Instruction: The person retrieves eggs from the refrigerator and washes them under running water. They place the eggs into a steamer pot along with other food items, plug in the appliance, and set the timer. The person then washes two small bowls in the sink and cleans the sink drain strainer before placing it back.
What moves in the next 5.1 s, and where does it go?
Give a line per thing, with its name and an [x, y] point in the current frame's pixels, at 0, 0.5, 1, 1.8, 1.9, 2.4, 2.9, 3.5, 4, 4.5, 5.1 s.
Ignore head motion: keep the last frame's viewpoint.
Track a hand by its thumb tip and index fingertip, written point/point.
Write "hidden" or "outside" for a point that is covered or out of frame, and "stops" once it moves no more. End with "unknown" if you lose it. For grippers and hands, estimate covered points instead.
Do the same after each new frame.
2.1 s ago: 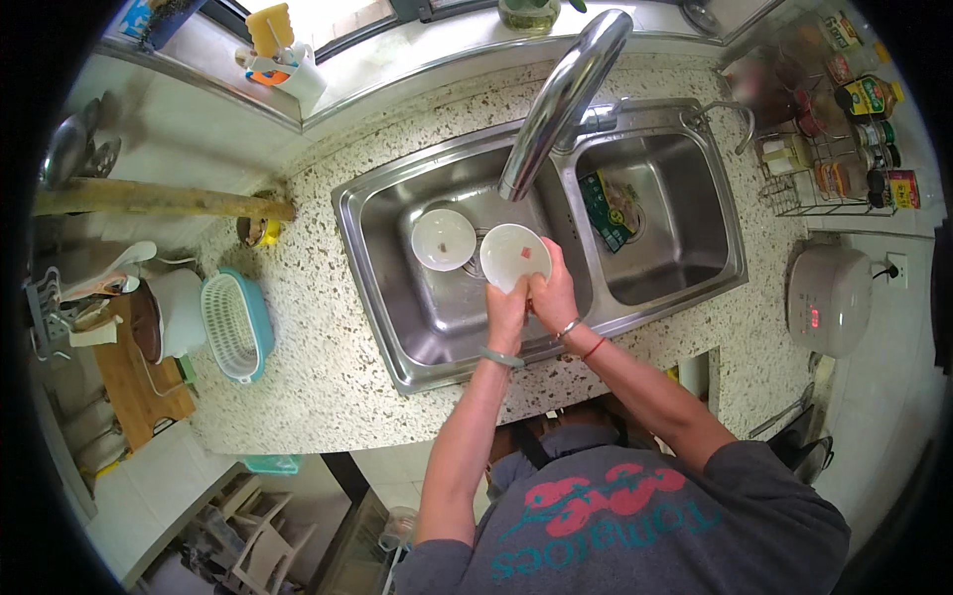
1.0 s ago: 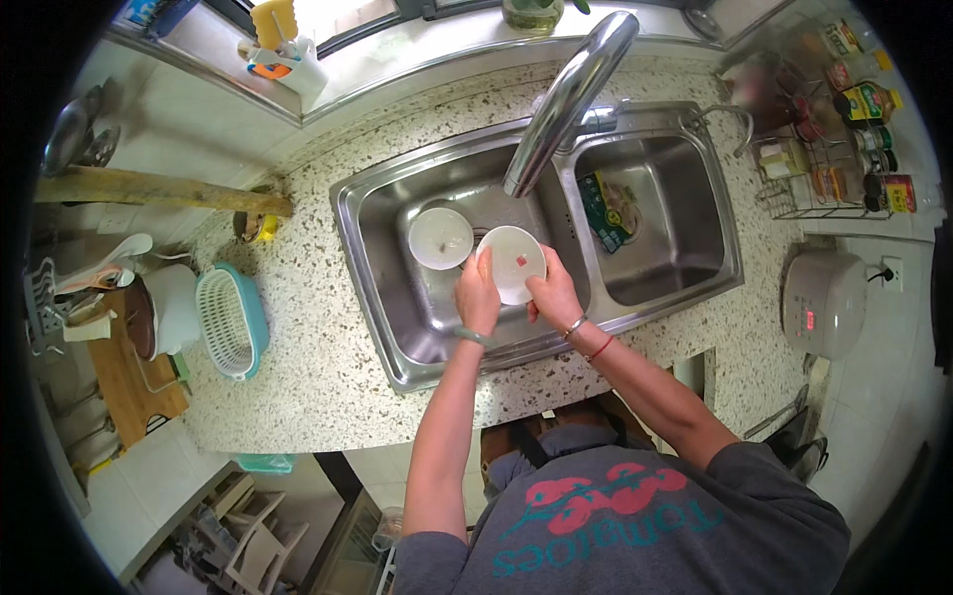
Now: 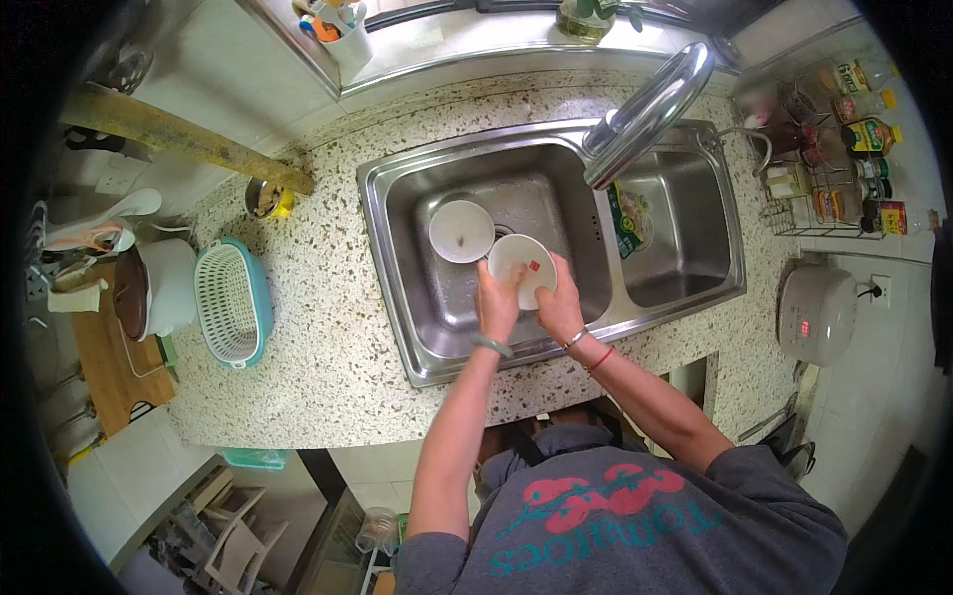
small white bowl with red mark: [523, 271] [525, 260] [526, 267] [532, 263] [532, 265] [531, 271] [536, 266] [520, 258] [534, 218] [540, 228] [497, 239]
left hand: [520, 266]/[509, 262] [529, 274]/[534, 271] [510, 252]/[502, 257] [522, 264]/[515, 262] [544, 272]/[536, 269] [514, 253]/[506, 259] [530, 243]/[517, 251] [515, 265]/[518, 263] [518, 216]/[541, 223] [547, 229]/[551, 230] [502, 249]/[520, 257]
right hand: [545, 286]/[543, 252] [550, 280]/[554, 243] [551, 288]/[550, 251] [556, 279]/[561, 242] [554, 278]/[562, 243] [552, 294]/[547, 266] [563, 279]/[562, 241] [550, 243]/[543, 257] [648, 114]/[645, 135] [573, 233]/[571, 206] [531, 231]/[525, 221]

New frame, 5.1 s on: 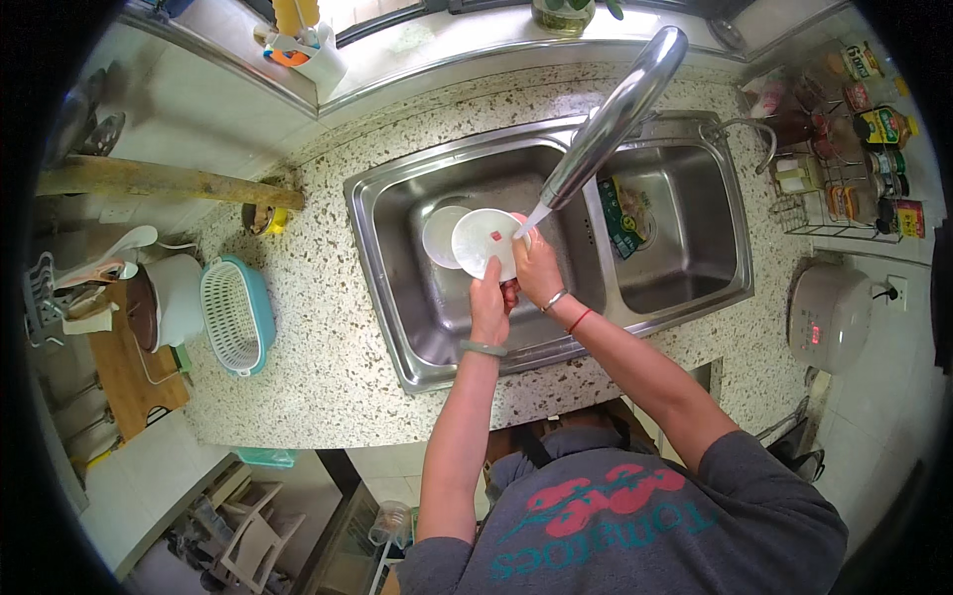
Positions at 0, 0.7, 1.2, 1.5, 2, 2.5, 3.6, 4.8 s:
small white bowl with red mark: [488, 244] [491, 251] [482, 239] [447, 243] [331, 248] [330, 252] [320, 251] [320, 251]
white bowl with brownish rim: [441, 237] [441, 237] [441, 237] [441, 237] [441, 237] [460, 238] [506, 259] [527, 244]
left hand: [490, 255]/[509, 263] [468, 268]/[463, 222] [462, 260]/[482, 221] [433, 263]/[414, 245] [330, 270]/[334, 260] [324, 272]/[321, 268] [496, 264]/[480, 255] [469, 214]/[464, 199]
right hand: [518, 237]/[513, 226] [503, 242]/[498, 248] [501, 230]/[489, 228] [497, 243]/[499, 246] [486, 249]/[481, 256] [481, 247]/[485, 252] [534, 277]/[537, 244] [547, 261]/[551, 253]

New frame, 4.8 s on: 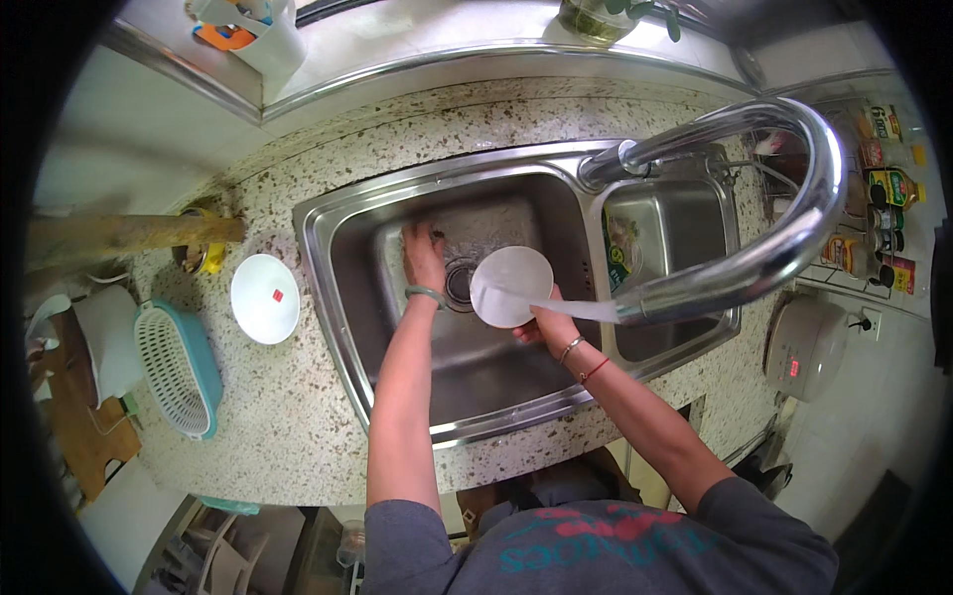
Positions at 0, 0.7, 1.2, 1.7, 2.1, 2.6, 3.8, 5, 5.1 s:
white bowl with brownish rim: [512, 287] [510, 285] [497, 299] [499, 306] [497, 300] [502, 291] [468, 284] [514, 290] [506, 290]
left hand: [437, 240]/[432, 223] [442, 275]/[444, 269] [445, 293]/[452, 291] [476, 284]/[466, 288] [489, 286]/[480, 284] [513, 301]/[495, 294] [451, 289]/[451, 279] [484, 285]/[490, 286] [482, 301]/[476, 278]
right hand: [529, 300]/[531, 288] [530, 301]/[529, 285] [525, 311]/[523, 287] [521, 322]/[526, 286] [522, 314]/[526, 267] [528, 310]/[532, 270] [489, 282]/[475, 266] [532, 294]/[525, 296] [525, 280]/[520, 293]

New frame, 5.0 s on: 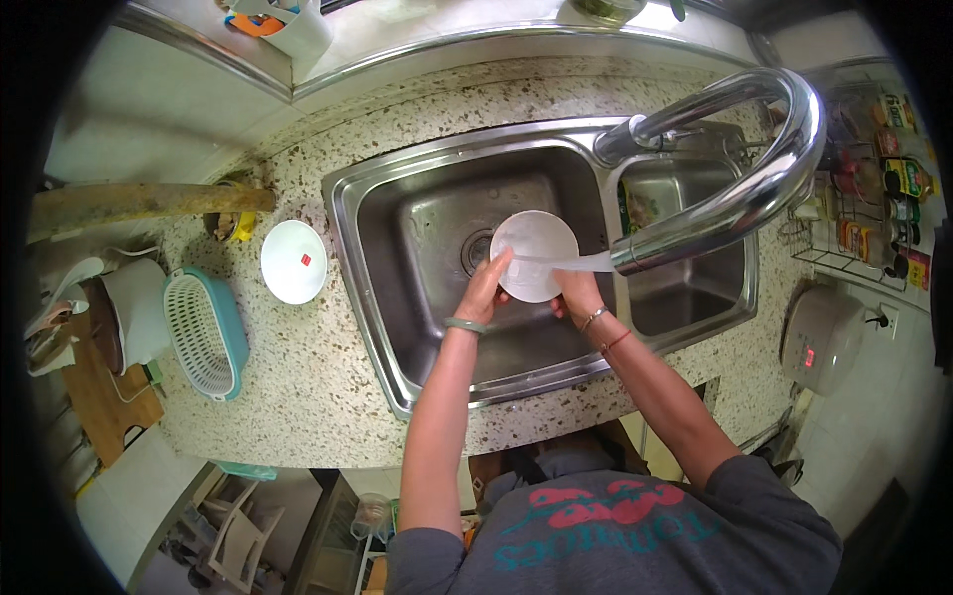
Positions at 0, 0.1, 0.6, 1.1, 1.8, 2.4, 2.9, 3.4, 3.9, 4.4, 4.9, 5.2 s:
white bowl with brownish rim: [533, 256] [524, 256] [495, 258] [502, 263] [466, 258] [466, 253] [488, 244] [491, 214] [347, 251] [317, 272] stops
left hand: [507, 255]/[514, 257] [504, 270]/[500, 248] [477, 269]/[471, 257] [490, 282]/[482, 263] [447, 288]/[445, 245] [442, 284]/[433, 240] [386, 267]/[404, 257] [314, 268]/[329, 256] [274, 291]/[271, 266] [266, 297]/[249, 276] [270, 291]/[252, 270] [270, 291]/[252, 266]
right hand: [553, 265]/[547, 268] [547, 252]/[542, 264] [527, 270]/[527, 241] [684, 138]/[695, 118] [540, 272]/[538, 255] [509, 255]/[514, 237] [514, 271]/[498, 277] [522, 238]/[511, 239] [382, 260]/[388, 227] [336, 283]/[340, 249] stops

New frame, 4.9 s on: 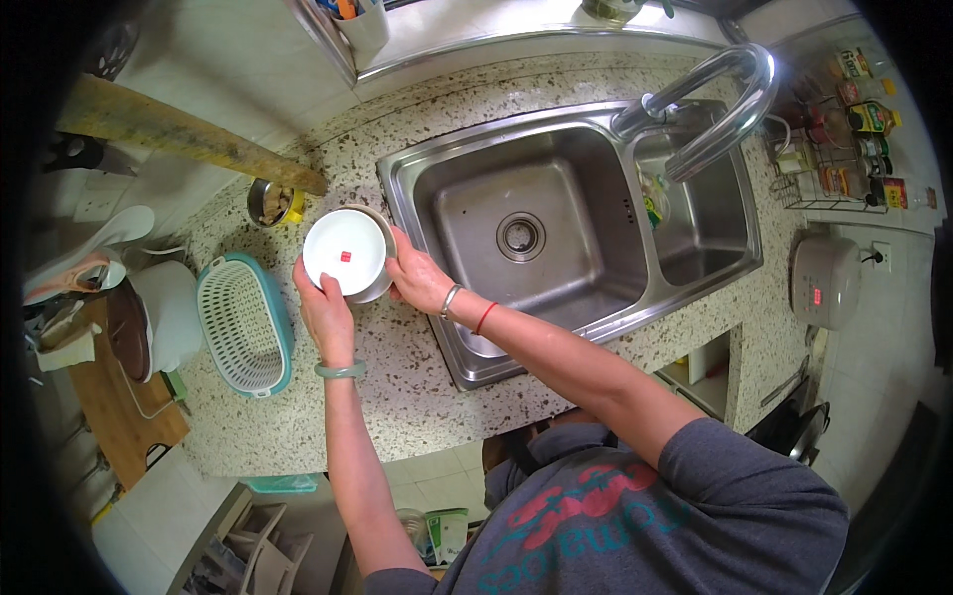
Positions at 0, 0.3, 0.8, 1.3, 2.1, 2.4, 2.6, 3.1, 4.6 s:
left hand: [323, 273]/[301, 254] [323, 272]/[301, 250] [319, 275]/[295, 254] [322, 274]/[300, 259] [481, 295]/[481, 283] [483, 292]/[475, 273] [482, 291]/[471, 273] [491, 303]/[476, 273] [492, 301]/[478, 270]
right hand: [390, 260]/[388, 229] [389, 263]/[387, 226] [406, 258]/[410, 235] [524, 291]/[523, 293] [544, 292]/[528, 269] [538, 285]/[519, 263] [524, 266]/[505, 241] [486, 240]/[467, 212] [530, 260]/[522, 253]

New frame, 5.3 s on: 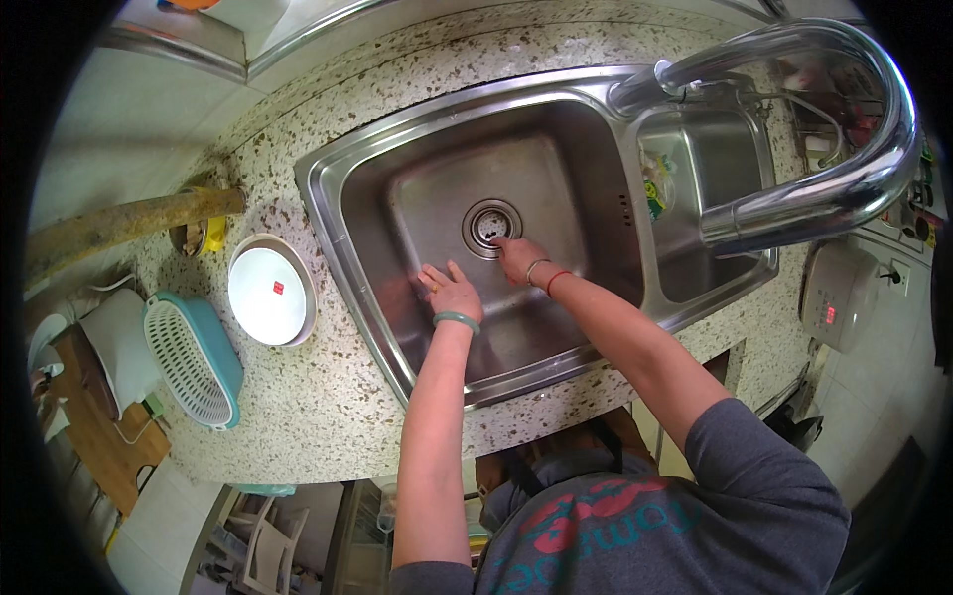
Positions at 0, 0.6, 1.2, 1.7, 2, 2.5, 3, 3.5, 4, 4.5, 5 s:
round metal drain strainer: [491, 228] [492, 229] [506, 213] [529, 211] [519, 231] [497, 298] [500, 318] [505, 328] stops
left hand: [465, 301]/[445, 262] [465, 301]/[446, 263] [466, 299]/[447, 260] [465, 296]/[450, 261] [468, 263]/[464, 252] [460, 292]/[470, 280] [459, 306]/[463, 291] [464, 317]/[466, 295] [473, 324]/[466, 298] stops
right hand: [505, 258]/[494, 243] [501, 253]/[500, 244] [518, 234]/[516, 228] [536, 231]/[536, 224] [522, 252]/[523, 244] [504, 313]/[500, 303] [515, 328]/[505, 305] [514, 329]/[495, 300] [512, 333]/[496, 317] [525, 328]/[504, 314] [520, 336]/[503, 322]

